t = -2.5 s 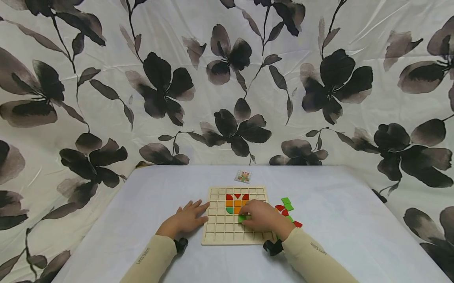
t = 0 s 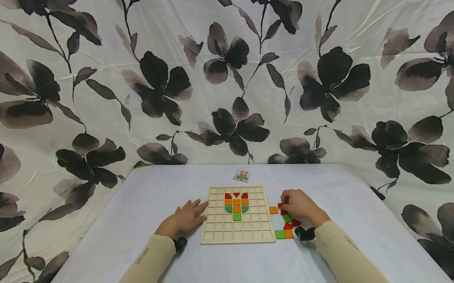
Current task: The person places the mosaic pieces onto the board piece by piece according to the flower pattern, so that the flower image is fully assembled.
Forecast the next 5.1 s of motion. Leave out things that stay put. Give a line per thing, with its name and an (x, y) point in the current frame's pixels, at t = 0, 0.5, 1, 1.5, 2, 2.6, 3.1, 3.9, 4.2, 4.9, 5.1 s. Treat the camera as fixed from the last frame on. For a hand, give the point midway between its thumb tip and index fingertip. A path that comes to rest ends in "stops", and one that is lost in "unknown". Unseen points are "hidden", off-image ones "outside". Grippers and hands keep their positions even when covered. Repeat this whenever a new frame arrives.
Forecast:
red quarter-circle tile: (281, 206) (250, 214) (246, 217) stops
red quarter-circle tile: (284, 212) (284, 212) (284, 212) (284, 212) (284, 212) (285, 211) (263, 208) (228, 216) stops
right hand: (274, 205) (244, 210) (238, 214) (246, 209) (276, 208) (277, 210) (256, 206) (220, 211) (219, 214) (224, 213) (234, 207)

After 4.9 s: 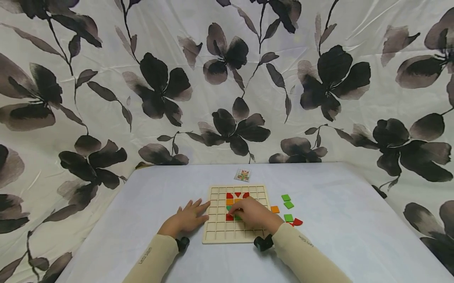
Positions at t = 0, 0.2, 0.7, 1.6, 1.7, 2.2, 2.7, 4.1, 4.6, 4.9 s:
green square tile: (289, 218) (289, 218) (289, 218) (286, 214) (281, 211) (258, 213) (256, 216) stops
green square tile: (289, 204) (289, 204) (289, 204) (289, 204) (289, 204) (289, 204) (289, 204) (288, 204) (263, 204) (241, 208)
right hand: (225, 213) (235, 206) (264, 203) (276, 215) (271, 213) (248, 213) (246, 214) (282, 205) (254, 205) (231, 210)

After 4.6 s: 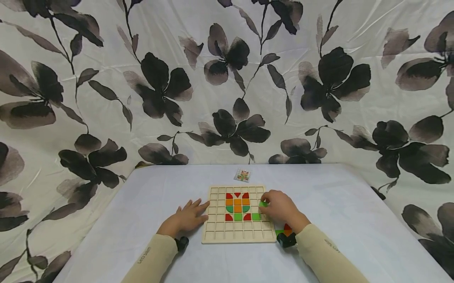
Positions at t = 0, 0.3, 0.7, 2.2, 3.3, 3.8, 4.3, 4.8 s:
green square tile: (263, 204) (241, 208) (222, 214) (220, 218) stops
green square tile: (285, 198) (285, 198) (285, 198) hidden (265, 206) (242, 222) (239, 225) (238, 225)
right hand: (254, 205) (230, 210) (213, 215) (265, 196) (256, 205) (235, 222) (230, 226) (233, 223)

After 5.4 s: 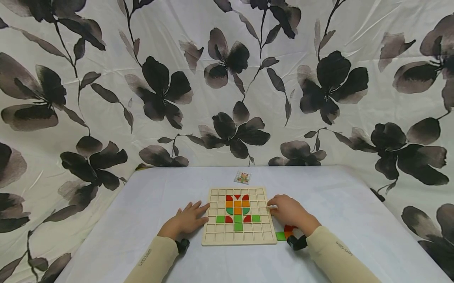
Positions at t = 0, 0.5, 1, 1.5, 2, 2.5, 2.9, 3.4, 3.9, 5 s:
orange square tile: (274, 212) (275, 212) (258, 222) (248, 226) stops
orange square tile: (289, 235) (289, 235) hidden hidden hidden hidden (289, 234) (290, 234) (267, 228) (230, 226)
right hand: (261, 209) (267, 211) (249, 221) (240, 227) (246, 222) (273, 229) (279, 236) (280, 235) (258, 229) (220, 229)

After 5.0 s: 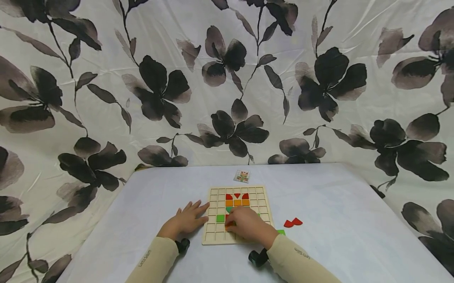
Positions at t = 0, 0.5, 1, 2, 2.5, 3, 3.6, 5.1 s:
red quarter-circle tile: (288, 224) (288, 224) (279, 223) (262, 222) (256, 225) stops
red quarter-circle tile: (297, 222) (297, 222) (297, 222) (297, 222) (297, 222) (297, 221) (296, 220) (219, 225)
right hand: (219, 228) (220, 227) (261, 217) (253, 219) (246, 222) (272, 214) (288, 222) (211, 225)

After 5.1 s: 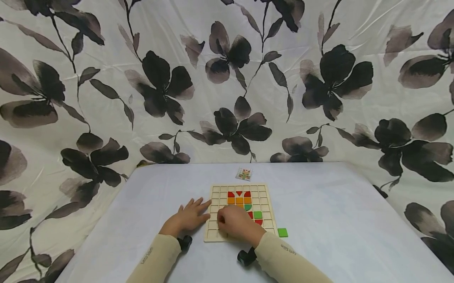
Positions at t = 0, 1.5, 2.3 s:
right hand: (213, 222) (261, 220) (270, 225)

